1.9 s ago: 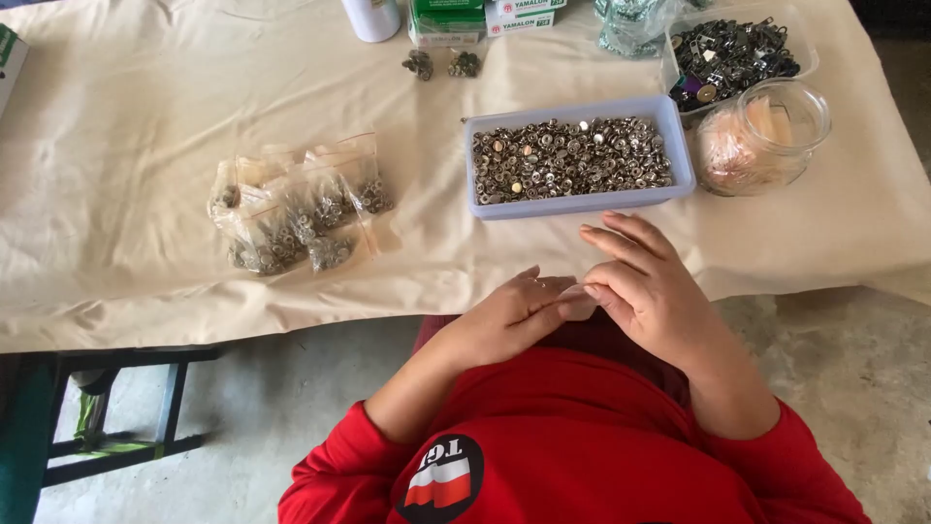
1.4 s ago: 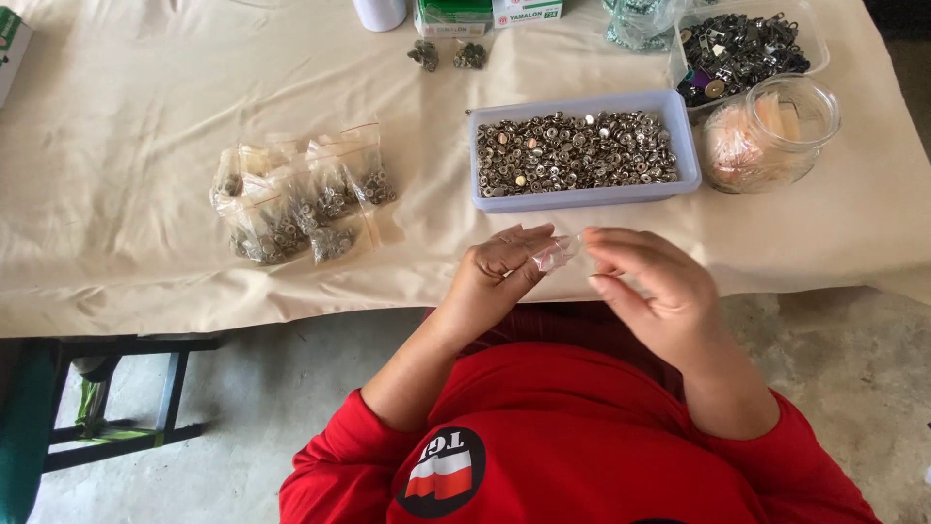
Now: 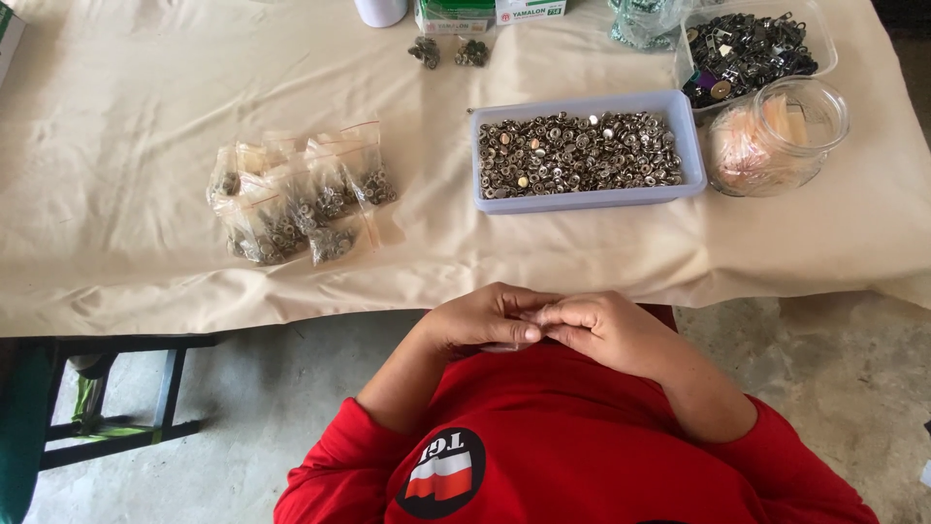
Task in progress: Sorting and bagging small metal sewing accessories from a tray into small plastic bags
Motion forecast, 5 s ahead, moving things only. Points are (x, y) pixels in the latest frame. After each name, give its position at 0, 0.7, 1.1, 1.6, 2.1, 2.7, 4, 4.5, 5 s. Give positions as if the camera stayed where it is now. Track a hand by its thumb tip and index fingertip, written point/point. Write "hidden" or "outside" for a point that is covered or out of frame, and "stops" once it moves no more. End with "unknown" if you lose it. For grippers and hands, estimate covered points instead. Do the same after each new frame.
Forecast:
small clear zip bag: (524, 327) (530, 338) (529, 337) (525, 294) (529, 138) (540, 144) (545, 148) stops
left hand: (541, 345)/(567, 307) (540, 355)/(564, 326) (544, 344)/(564, 320) (534, 297)/(546, 267) (552, 152)/(534, 104) (555, 162)/(543, 117) (560, 165)/(549, 124) stops
right hand: (548, 330)/(541, 330) (547, 340)/(544, 345) (551, 327)/(539, 333) (600, 212)/(602, 205) (562, 189)/(559, 163) (605, 141)/(596, 133) (572, 134)/(561, 122) stops

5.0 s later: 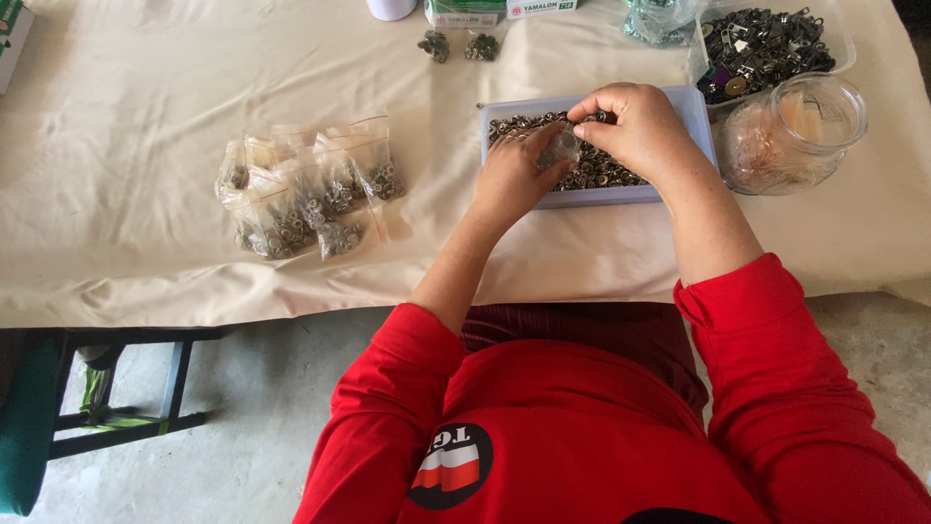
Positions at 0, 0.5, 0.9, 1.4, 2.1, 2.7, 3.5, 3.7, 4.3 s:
right hand: (580, 130)/(571, 119) (584, 133)/(566, 125) (606, 165)/(610, 134) (613, 163)/(606, 142) (592, 138)/(586, 123) (589, 140)/(581, 123) (588, 136)/(576, 125) stops

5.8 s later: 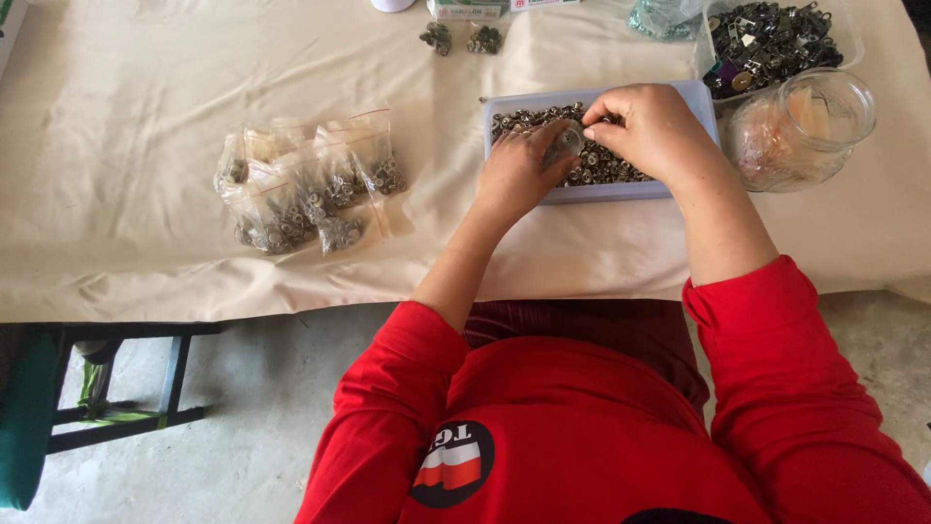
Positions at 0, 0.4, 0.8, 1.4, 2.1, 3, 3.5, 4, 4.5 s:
right hand: (592, 131)/(587, 126) (584, 130)/(574, 116) (605, 175)/(597, 126) (618, 144)/(614, 139) (592, 125)/(589, 117) (579, 131)/(574, 116) (594, 169)/(594, 152) (617, 130)/(609, 126) (597, 135)/(575, 127)

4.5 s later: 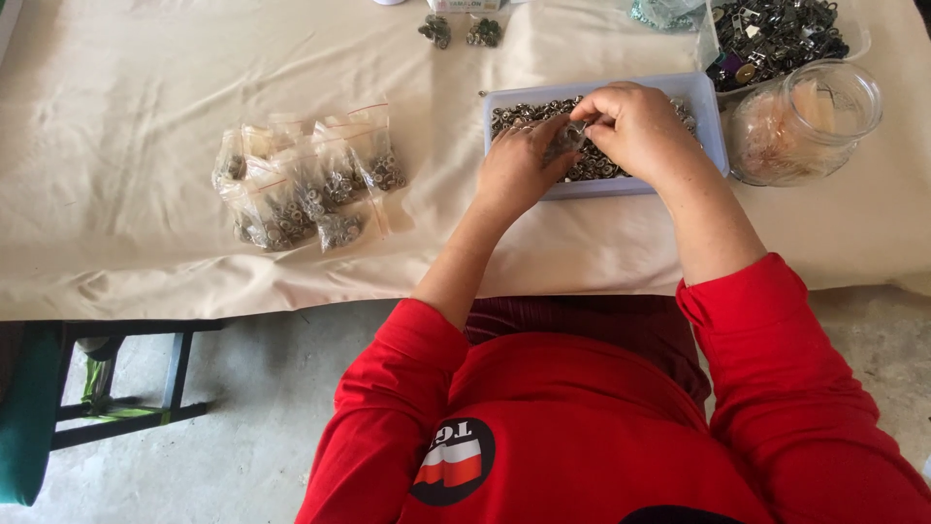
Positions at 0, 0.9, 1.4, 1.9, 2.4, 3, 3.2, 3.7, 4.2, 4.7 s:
small clear zip bag: (566, 138) (566, 140) (566, 138) (564, 139) (564, 139) (558, 120) (549, 112) (587, 164) (599, 194) (421, 172)
left hand: (575, 157)/(567, 117) (576, 159)/(569, 117) (575, 156)/(566, 118) (576, 157)/(568, 116) (574, 156)/(565, 118) (569, 135)/(571, 103) (535, 99)/(547, 68) (563, 131)/(586, 100) (594, 189)/(607, 177) (421, 172)/(432, 173)
right hand: (598, 129)/(576, 121) (621, 144)/(617, 137) (595, 125)/(586, 112) (588, 114)/(581, 110) (595, 117)/(583, 106) (619, 114)/(607, 105) (618, 120)/(612, 109) (600, 137)/(604, 134) (602, 179)/(610, 174) (673, 218)/(671, 195)

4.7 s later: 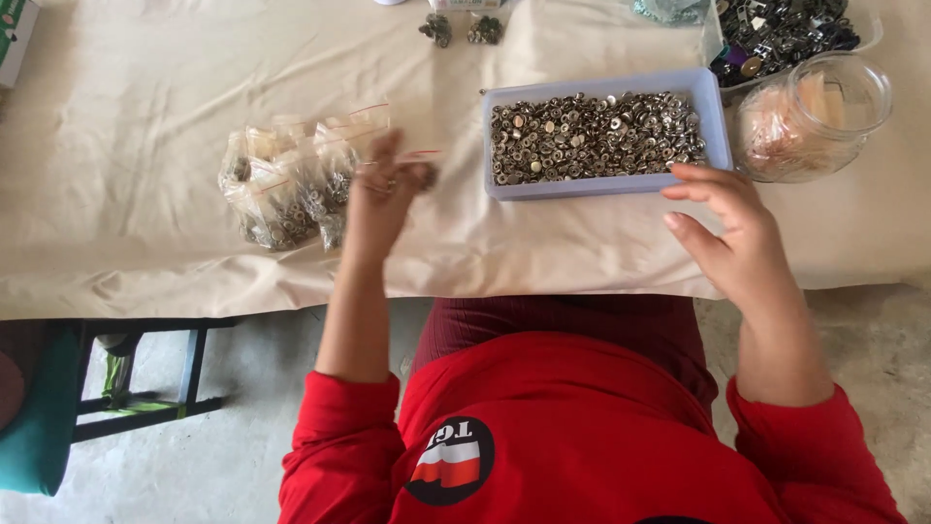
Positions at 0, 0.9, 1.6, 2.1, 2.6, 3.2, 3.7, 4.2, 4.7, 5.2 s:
small clear zip bag: (415, 172) (385, 178) stops
small clear zip bag: hidden hidden (837, 95) (821, 101) (630, 235) (601, 228) (546, 302) (551, 327) (554, 299) (538, 288)
left hand: (420, 171)/(430, 171) (477, 194)/(426, 152) (507, 227)/(479, 179) (578, 227)/(552, 160) (618, 247)/(644, 235) (601, 226)/(599, 223) (561, 284)/(585, 283) (573, 345)/(606, 308) (556, 310)/(582, 279) (544, 295)/(568, 257)
right hand: (671, 216)/(669, 193) (906, 111)/(919, 103) (852, 88)/(863, 99) (846, 94)/(854, 102) (643, 238)/(649, 224) (612, 239)/(606, 216) (582, 291)/(577, 288) (577, 331)/(579, 337) (592, 205)/(588, 205) (521, 168)/(530, 169)

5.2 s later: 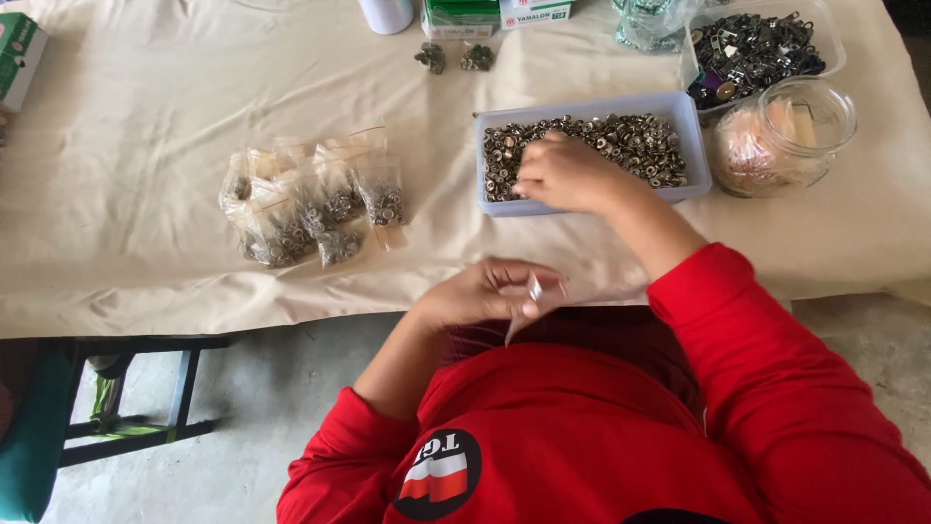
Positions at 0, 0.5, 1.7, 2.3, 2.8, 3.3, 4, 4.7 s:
small clear zip bag: (532, 303) (524, 128) (553, 147) stops
handful of metal snaps: hidden hidden (617, 126) (593, 123) (602, 119) stops
left hand: (538, 309)/(561, 272) (540, 137)/(526, 98) (568, 163)/(560, 123) (563, 164)/(557, 124) (570, 166)/(562, 124) stops
right hand: (514, 187)/(523, 188) (612, 153)/(608, 141) (612, 145)/(603, 130) (594, 139)/(584, 124) (590, 133)/(578, 123) (589, 135)/(576, 127) (588, 131)/(580, 128) (584, 129)/(576, 128)

